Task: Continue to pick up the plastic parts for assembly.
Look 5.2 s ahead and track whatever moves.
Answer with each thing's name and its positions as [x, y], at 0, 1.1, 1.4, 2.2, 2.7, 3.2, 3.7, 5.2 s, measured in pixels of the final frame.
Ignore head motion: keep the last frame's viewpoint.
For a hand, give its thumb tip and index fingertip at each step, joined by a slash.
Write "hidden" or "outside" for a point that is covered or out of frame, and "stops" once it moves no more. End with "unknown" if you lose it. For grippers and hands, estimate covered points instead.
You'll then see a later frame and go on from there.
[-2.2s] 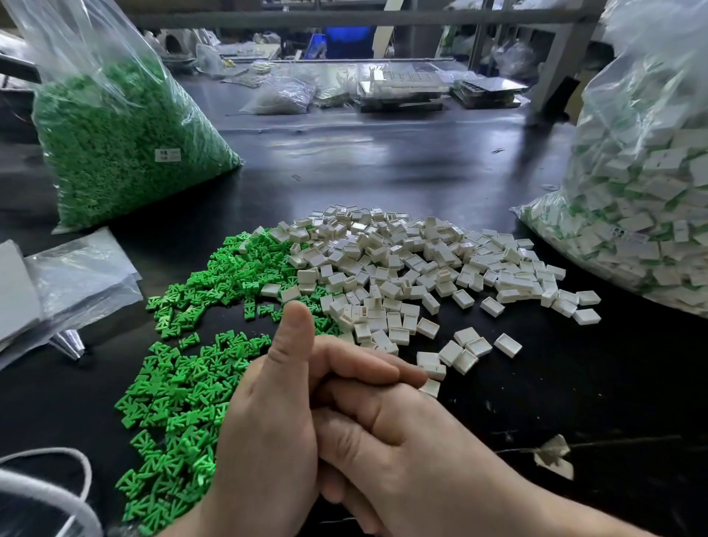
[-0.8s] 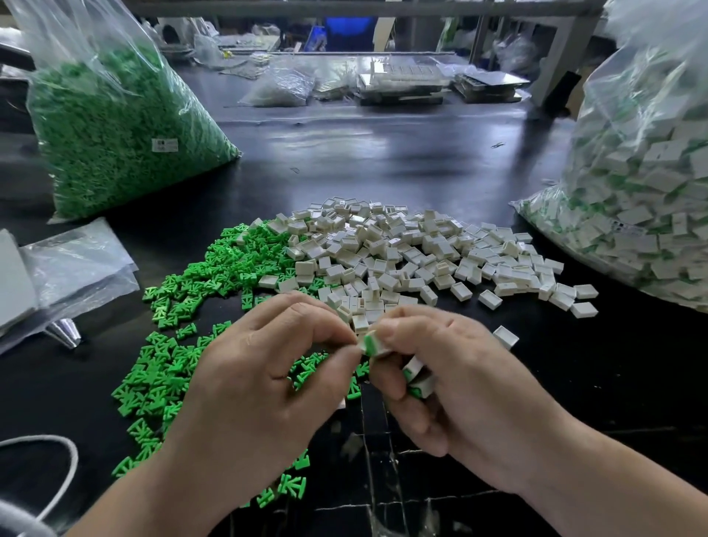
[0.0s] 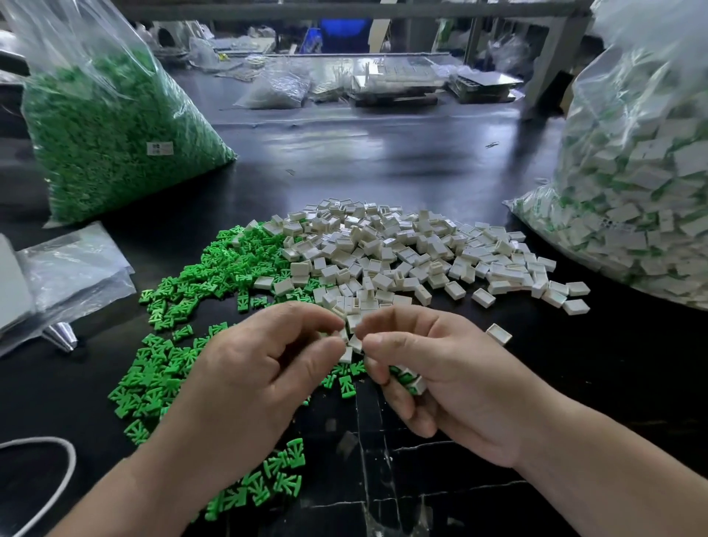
bunch of assembled white and green parts: [409, 380] [421, 350] [416, 354] [405, 380] [405, 392] [409, 389] [405, 387] [417, 338]
white plastic casing: hidden [384, 322] [378, 323] [360, 333] [355, 350] [359, 345] [351, 335] [419, 317]
green plastic clip: hidden hidden hidden [345, 344] [344, 358] [347, 343] [341, 336] [410, 325]
left hand: [346, 345]/[349, 333] [327, 378]/[315, 379] [358, 396]/[335, 379] [325, 346]/[336, 353] [336, 344]/[332, 368] [342, 325]/[376, 330] [345, 325]/[372, 322] [353, 335]/[340, 290]
right hand: [355, 345]/[352, 333] [384, 324]/[392, 326] [377, 327]/[380, 326] [357, 338]/[355, 360] [352, 351]/[346, 370] [360, 346]/[335, 349] [353, 339]/[337, 361] [404, 301]/[404, 311]

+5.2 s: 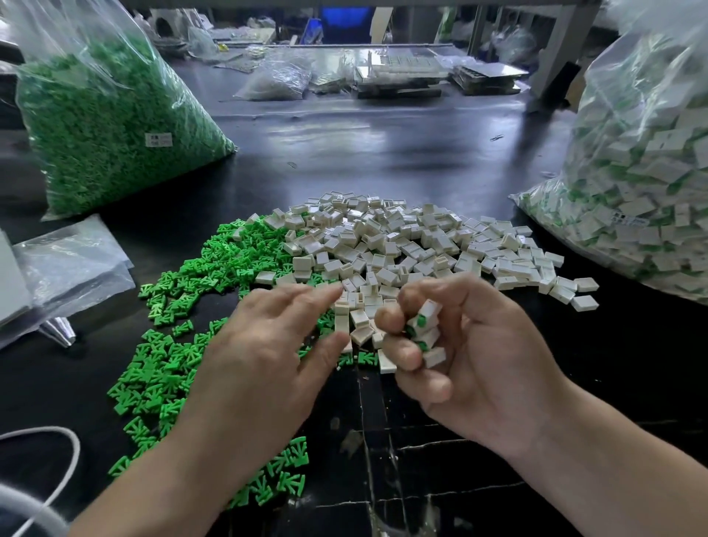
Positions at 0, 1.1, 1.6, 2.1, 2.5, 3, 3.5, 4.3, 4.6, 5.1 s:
bunch of assembled white and green parts: [426, 335] [412, 395] [434, 357] [424, 362] [418, 379] [420, 376] [422, 380] [424, 390] [418, 384] [413, 390]
white plastic casing: hidden [356, 360] [388, 318] [383, 330] [368, 337] [367, 331] [366, 335] [362, 347] [357, 330] [390, 317]
green plastic clip: [344, 360] [344, 360] [344, 360] [338, 364] [347, 330] [355, 330] [354, 334] [351, 347] [349, 327] [379, 313]
left hand: [358, 331]/[345, 285] [407, 395]/[368, 353] [345, 374]/[330, 352] [342, 378]/[336, 363] [340, 335]/[342, 328] [344, 338]/[350, 331] [345, 328]/[358, 315] [364, 333]/[384, 330] [351, 317]/[387, 307] [366, 333]/[380, 324]
right hand: [413, 297]/[412, 308] [351, 351]/[363, 371] [384, 323]/[380, 310] [378, 331]/[360, 327] [364, 337]/[355, 343] [366, 327]/[367, 351] [369, 333]/[362, 356] [363, 343]/[354, 366] [360, 328]/[344, 359] [359, 333]/[340, 357]

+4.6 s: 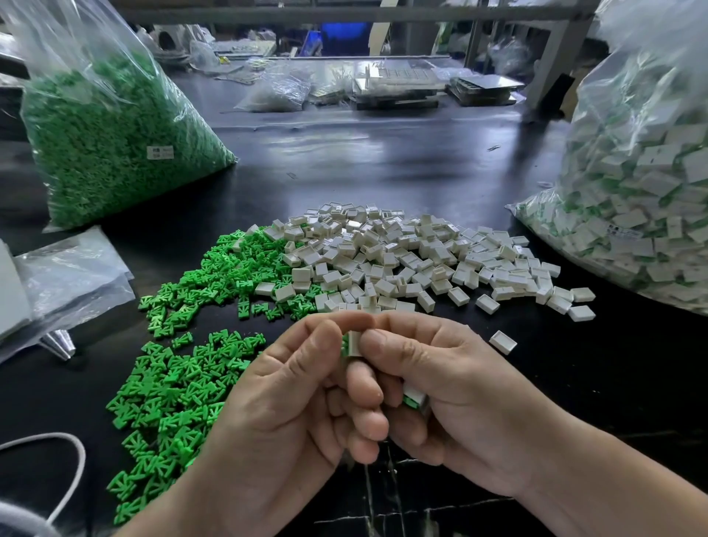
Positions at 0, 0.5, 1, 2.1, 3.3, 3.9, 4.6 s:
bunch of assembled white and green parts: [415, 397] [410, 404] [442, 349] [425, 378] [420, 389] [428, 372] [418, 383]
white plastic casing: [354, 344] [386, 331] [419, 317] hidden hidden hidden hidden
green plastic clip: [345, 344] [375, 330] [405, 315] hidden hidden hidden hidden
white plastic casing: hidden hidden hidden hidden [351, 344] [389, 336] [370, 333]
green plastic clip: hidden hidden hidden [333, 333] hidden [311, 344] [333, 328]
left hand: [347, 333]/[383, 322] [362, 349]/[376, 338] [325, 324]/[339, 317] [345, 355]/[348, 325] [357, 349]/[362, 339] [324, 361]/[345, 337] [323, 340]/[332, 315]
right hand: [357, 343]/[342, 372] [356, 348]/[337, 371] [410, 320]/[408, 320] [368, 336]/[389, 359] [359, 344]/[352, 363] [383, 352]/[383, 331] [366, 335]/[357, 346]

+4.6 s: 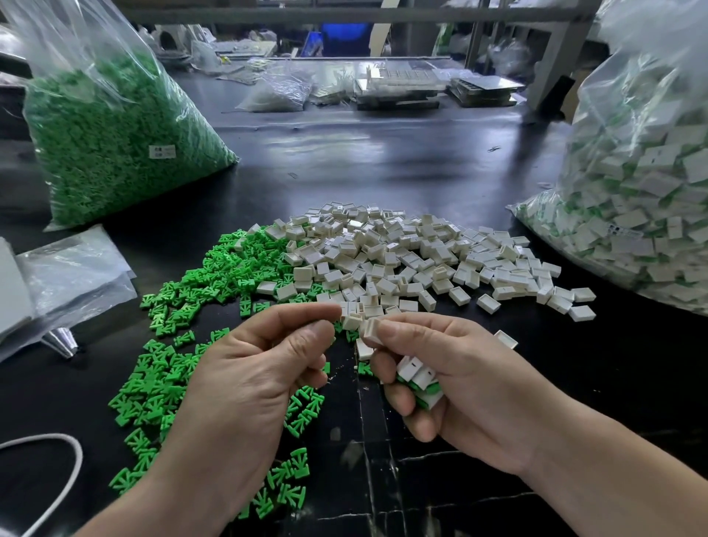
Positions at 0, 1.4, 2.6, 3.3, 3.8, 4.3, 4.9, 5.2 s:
bunch of assembled white and green parts: [420, 381] [420, 400] [438, 360] [450, 332] [448, 362] [440, 364] stops
white plastic casing: [373, 331] [363, 360] [402, 321] hidden hidden hidden hidden hidden
green plastic clip: [335, 327] [353, 359] [389, 316] hidden hidden hidden hidden hidden
left hand: [326, 338]/[334, 313] [363, 353]/[384, 344] [358, 336]/[374, 319] [360, 386]/[366, 366] [364, 359]/[358, 328] [380, 368]/[383, 330] [367, 387]/[372, 371] [364, 378]/[354, 375]
right hand: [369, 333]/[360, 344] [364, 353]/[359, 380] [394, 318]/[399, 348] [420, 302]/[411, 292] [392, 323]/[393, 321] [392, 324]/[397, 335] [399, 311]/[398, 323] [396, 317]/[398, 327]

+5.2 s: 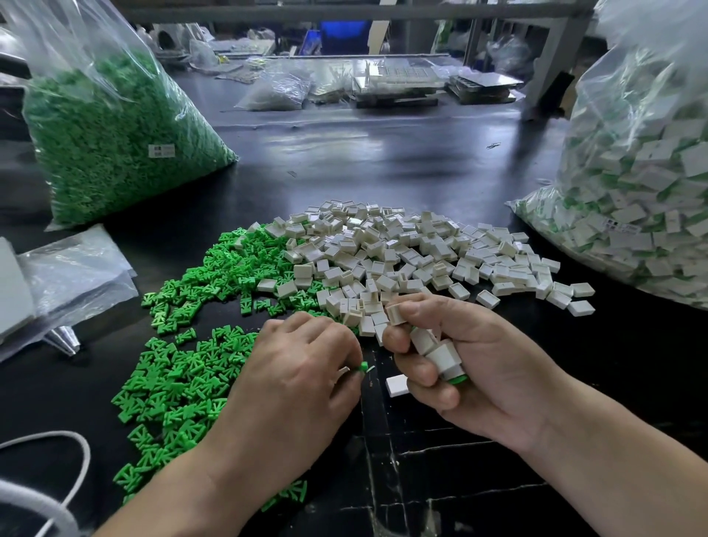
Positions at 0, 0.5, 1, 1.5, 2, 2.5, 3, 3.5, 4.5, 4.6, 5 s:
bunch of assembled white and green parts: [439, 354] [427, 377] [423, 383] [423, 396] [425, 396] [423, 400] [417, 391] [433, 365] [427, 415] [426, 418] [433, 387]
white plastic casing: [396, 314] [373, 330] [371, 329] [361, 347] [363, 331] [362, 330] [362, 328] [406, 308] hidden hidden hidden
green plastic clip: [363, 367] [364, 331] [359, 333] hidden hidden hidden [352, 330] [392, 311] hidden hidden hidden
white plastic casing: hidden hidden hidden hidden hidden hidden hidden [347, 378] [358, 381] [359, 382] [386, 350]
left hand: [364, 373]/[354, 370] [361, 345]/[361, 330] [343, 330]/[363, 318] [363, 338]/[382, 324] [371, 341]/[385, 318] [366, 342]/[379, 319] [370, 356]/[361, 326] [353, 337]/[349, 317] [397, 382]/[376, 371] [407, 400]/[376, 380] [339, 325]/[325, 330]
right hand: [396, 313]/[398, 322] [373, 326]/[363, 345] [374, 326]/[353, 344] [359, 340]/[346, 375] [364, 330]/[370, 370] [355, 329]/[361, 371] [362, 326]/[365, 353] [396, 314]/[397, 322] [350, 355]/[368, 398] [349, 360]/[371, 401] [373, 334]/[386, 345]

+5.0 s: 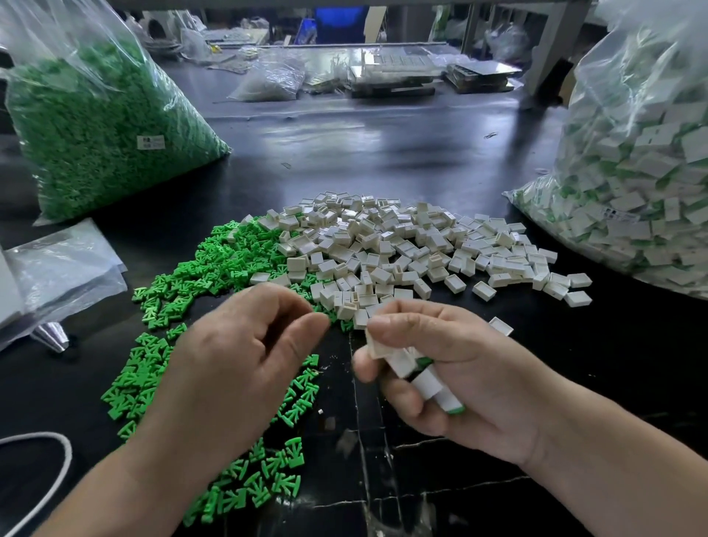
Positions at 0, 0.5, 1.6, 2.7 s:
bunch of assembled white and green parts: [426, 380] [430, 374] [420, 385] [428, 395]
white plastic casing: [377, 343] [379, 330] [359, 336] [357, 339]
left hand: [329, 318]/[317, 324] [322, 355]/[310, 352] [351, 341]/[352, 331] [357, 329]/[391, 313]
right hand: [365, 327]/[378, 338] [369, 327]/[360, 328] [358, 341]/[364, 359] [356, 335]/[334, 352]

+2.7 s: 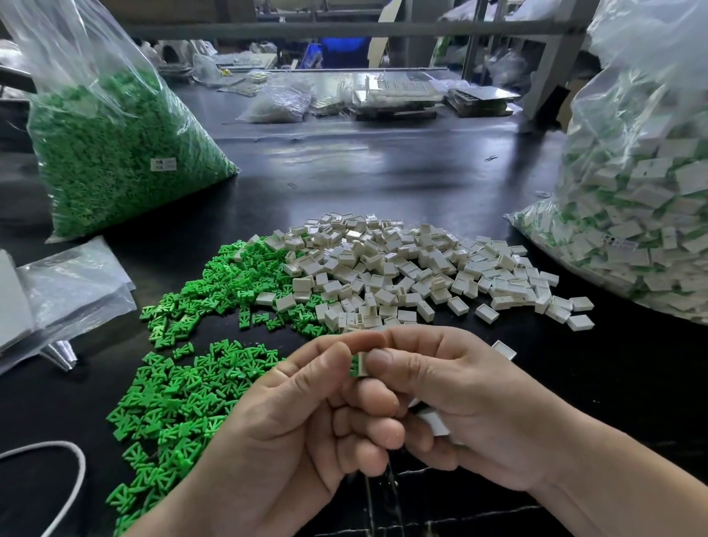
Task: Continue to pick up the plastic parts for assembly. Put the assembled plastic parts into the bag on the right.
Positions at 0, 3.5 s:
left hand: [365, 356]/[397, 339] [310, 356]/[271, 317]
right hand: [362, 360]/[340, 375] [485, 307]/[511, 235]

